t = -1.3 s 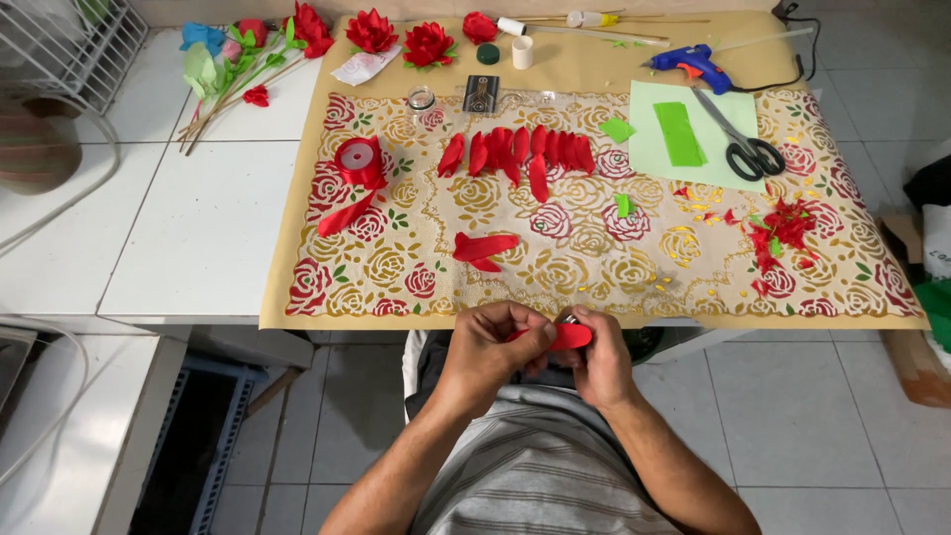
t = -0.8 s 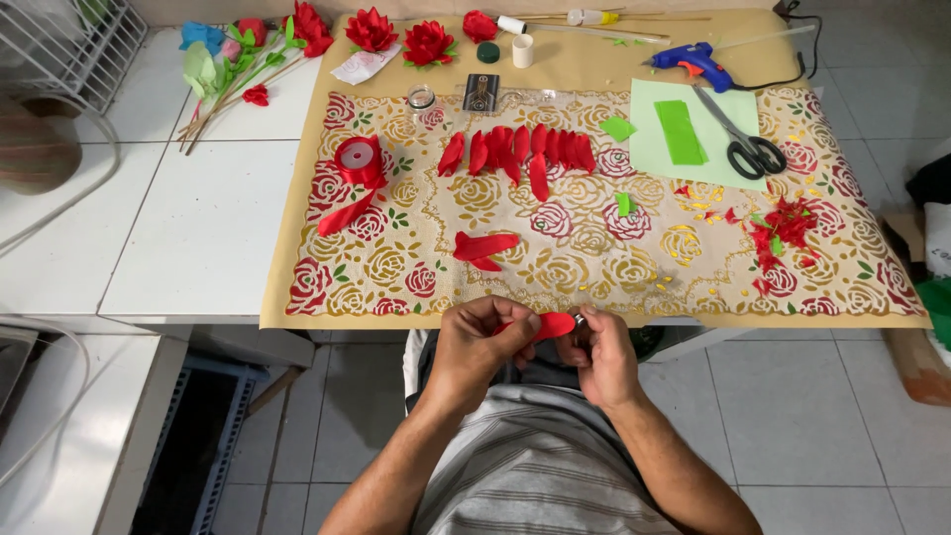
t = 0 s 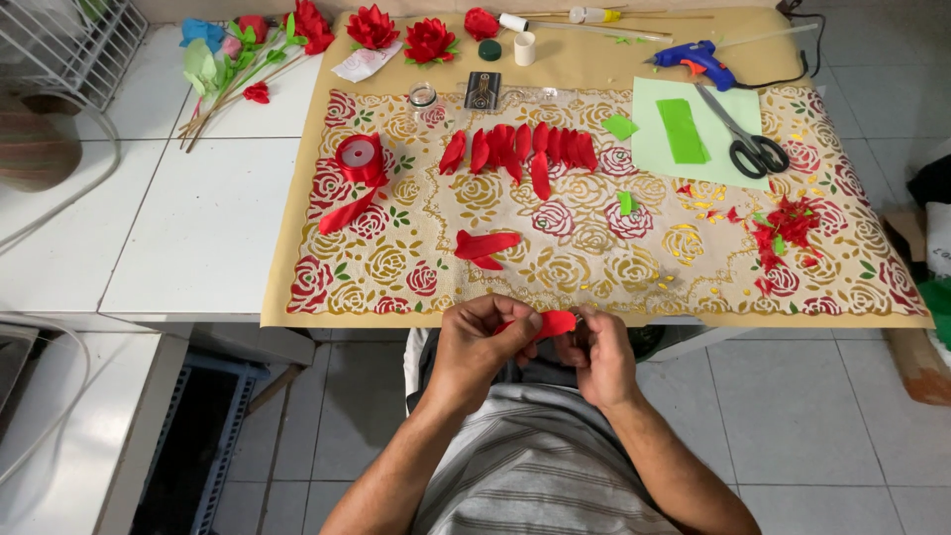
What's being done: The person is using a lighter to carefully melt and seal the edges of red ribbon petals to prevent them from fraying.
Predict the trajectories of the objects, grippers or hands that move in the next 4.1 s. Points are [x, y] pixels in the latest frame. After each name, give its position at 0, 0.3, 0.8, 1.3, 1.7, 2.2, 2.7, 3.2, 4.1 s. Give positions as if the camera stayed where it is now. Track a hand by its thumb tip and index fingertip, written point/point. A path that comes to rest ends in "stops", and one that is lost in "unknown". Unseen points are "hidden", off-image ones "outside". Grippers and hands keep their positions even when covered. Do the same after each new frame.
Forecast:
clear lighter with black top: [580, 322] [578, 318] [576, 326] [609, 273] [659, 253] stops
red ribbon petal: [548, 324] [556, 331] [546, 323] [539, 316] [549, 314] [558, 330] [533, 337] [540, 326] [552, 307]
left hand: [540, 323]/[534, 324] [552, 327]/[544, 330] [539, 320]/[531, 324] [530, 313]/[527, 316] [546, 317]/[544, 310] [560, 332]/[561, 326] [565, 338]/[560, 325] [555, 338]/[558, 330] [542, 315]/[542, 306]
right hand: [584, 308]/[562, 331] [585, 303]/[563, 330] [578, 306]/[554, 333] [621, 268]/[609, 295] [580, 308]/[580, 291] [568, 340]/[571, 332] [558, 336]/[582, 325] [567, 331]/[591, 322] [558, 319]/[585, 281]

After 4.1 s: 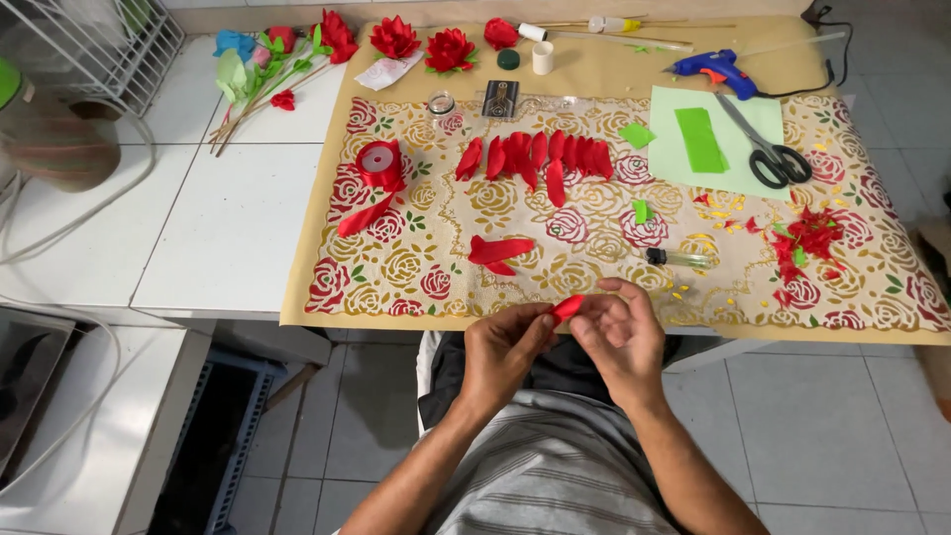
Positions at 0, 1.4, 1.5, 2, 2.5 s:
red ribbon petal: [565, 309] [544, 170] stops
red ribbon petal: [504, 250] [504, 250] [497, 250] [479, 239] [540, 266]
left hand: [555, 317]/[555, 308] [487, 208]/[486, 202] [487, 257]/[469, 237] [467, 262]/[471, 245] [544, 275]/[545, 274]
right hand: [571, 322]/[599, 284] [514, 259]/[520, 239] [515, 258]/[519, 247] [508, 245]/[517, 210] [557, 277]/[553, 255]

